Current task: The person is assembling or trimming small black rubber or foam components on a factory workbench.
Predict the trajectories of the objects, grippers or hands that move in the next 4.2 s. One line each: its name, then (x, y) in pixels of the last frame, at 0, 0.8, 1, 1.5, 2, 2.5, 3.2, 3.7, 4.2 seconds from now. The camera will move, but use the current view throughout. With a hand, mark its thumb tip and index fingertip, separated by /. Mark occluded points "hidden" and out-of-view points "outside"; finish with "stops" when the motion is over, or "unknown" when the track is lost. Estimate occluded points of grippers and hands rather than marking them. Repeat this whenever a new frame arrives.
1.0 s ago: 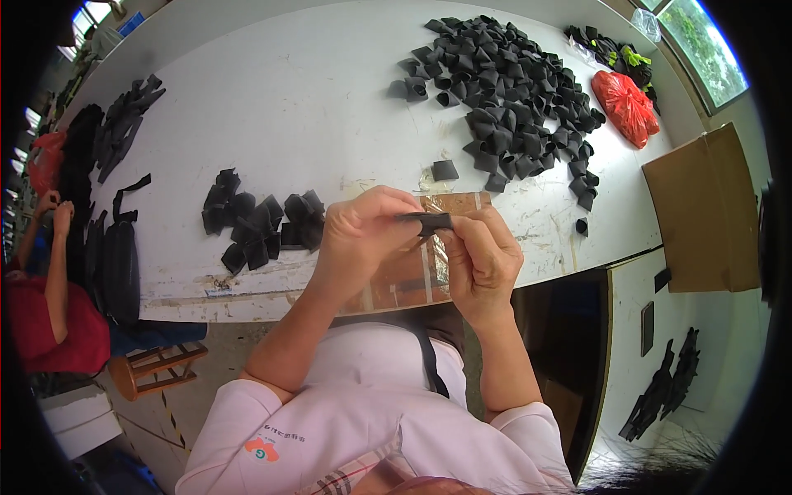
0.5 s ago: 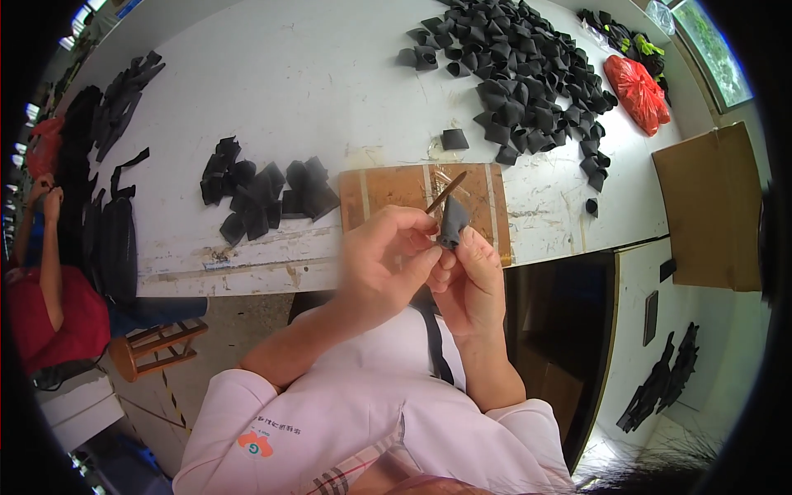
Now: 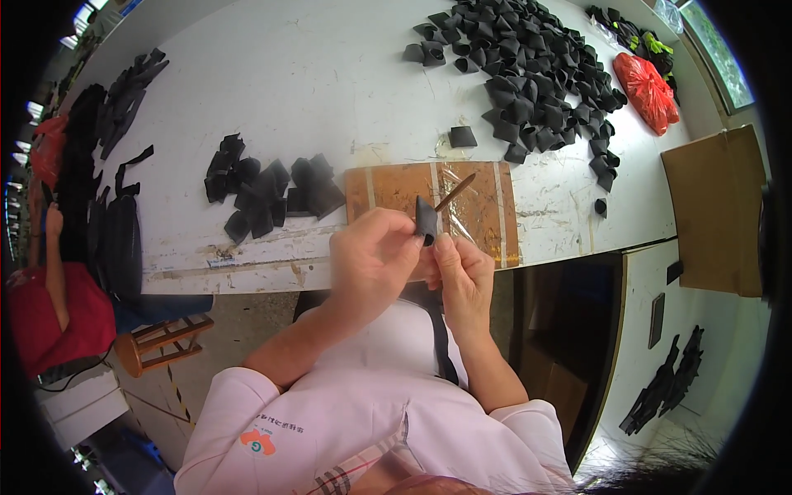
small black fabric piece: (426, 220) (565, 173) (568, 172) (574, 169) stops
small black fabric piece: (325, 199) (328, 194) (329, 193) (330, 200) (375, 223) (417, 245) (454, 196) (457, 174) (447, 186)
left hand: (415, 243)/(411, 235) (346, 210)/(336, 200) (341, 195)/(326, 186) (336, 212)/(331, 203) (366, 228)/(365, 224) (402, 247)/(403, 226) (430, 171)/(441, 161) (415, 161)/(418, 153) (405, 180)/(405, 175)
right hand: (440, 242)/(439, 255) (577, 181)/(570, 179) (581, 177)/(575, 168) (433, 239)/(427, 237) (383, 247)/(391, 234) (428, 241)/(429, 236) (466, 167)/(453, 192) (438, 210)/(466, 176) (461, 205)/(468, 194)

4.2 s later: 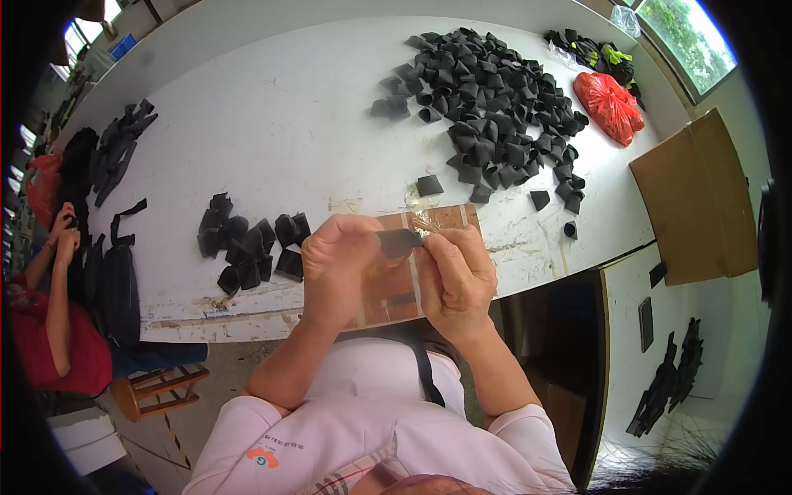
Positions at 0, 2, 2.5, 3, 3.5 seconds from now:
small black fabric piece: (286, 230) (286, 230) (288, 230) (367, 295) (360, 297)
left hand: (372, 236)/(373, 232) (300, 237)/(289, 231) (289, 233)/(289, 228) (346, 291)/(349, 285) (350, 292)/(353, 290)
right hand: (424, 253)/(427, 243) (496, 216)/(482, 216) (365, 294)/(363, 300) (378, 272)/(373, 270) (368, 281)/(375, 273)

